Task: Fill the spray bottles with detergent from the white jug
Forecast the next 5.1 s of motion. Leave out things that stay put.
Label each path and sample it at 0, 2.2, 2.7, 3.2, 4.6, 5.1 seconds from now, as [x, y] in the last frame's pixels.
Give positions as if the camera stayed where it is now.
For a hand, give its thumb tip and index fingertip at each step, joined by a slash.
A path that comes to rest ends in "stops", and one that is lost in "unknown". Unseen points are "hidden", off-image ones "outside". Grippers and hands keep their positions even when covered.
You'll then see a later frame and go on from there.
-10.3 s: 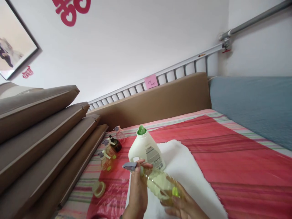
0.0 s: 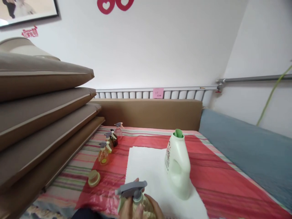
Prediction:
grey and pale green spray head with tube: hidden hidden [114, 154] [119, 153] [127, 159] [128, 166]

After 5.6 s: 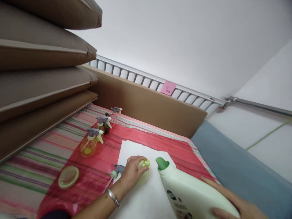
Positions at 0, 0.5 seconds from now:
left hand: [148, 167]/[148, 161] [145, 173]/[147, 166]

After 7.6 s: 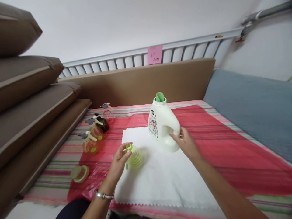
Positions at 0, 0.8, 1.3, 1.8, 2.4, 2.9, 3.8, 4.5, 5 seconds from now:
yellow-green translucent spray bottle: [134, 158] [176, 172] [170, 161] [165, 162] [161, 167] [162, 167] [160, 168] [160, 171] [157, 171]
grey and pale green spray head with tube: [120, 158] [120, 158] [122, 155] [97, 136] [88, 139] [127, 151] [126, 151] [126, 154] [125, 155]
left hand: [131, 152]/[131, 145] [165, 163]/[161, 148] [121, 161]/[120, 159] [108, 141]/[106, 141] [100, 139]/[104, 135] [140, 151]/[136, 146] [140, 153]/[136, 148] [144, 156]/[136, 149] [142, 155]/[137, 149]
right hand: [171, 134]/[175, 128] [184, 166]/[166, 161] [184, 158]/[169, 155] [180, 161]/[168, 155] [176, 165]/[165, 157] [179, 168]/[166, 157] [179, 173]/[164, 159] [177, 164]/[158, 175] [175, 166]/[156, 170]

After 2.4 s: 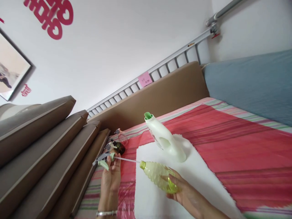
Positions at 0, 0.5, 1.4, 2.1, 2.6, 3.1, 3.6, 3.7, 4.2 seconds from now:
grey and pale green spray head with tube: [104, 159] [129, 165] [127, 165] [127, 167] [127, 167] [125, 169] [126, 170] [127, 171] [130, 167]
left hand: [111, 158]/[110, 155] [133, 162]/[132, 159] [134, 164]/[133, 161] [133, 165]/[131, 161] [133, 164]/[132, 162] [132, 166]/[131, 165] [134, 166]/[132, 165] stops
right hand: [169, 172]/[165, 167] [168, 174]/[165, 166] [166, 177]/[162, 169] [169, 171]/[158, 184] [168, 173]/[158, 180] [167, 172]/[158, 179] [166, 174]/[160, 174] [165, 181]/[162, 168] [167, 173]/[161, 182]

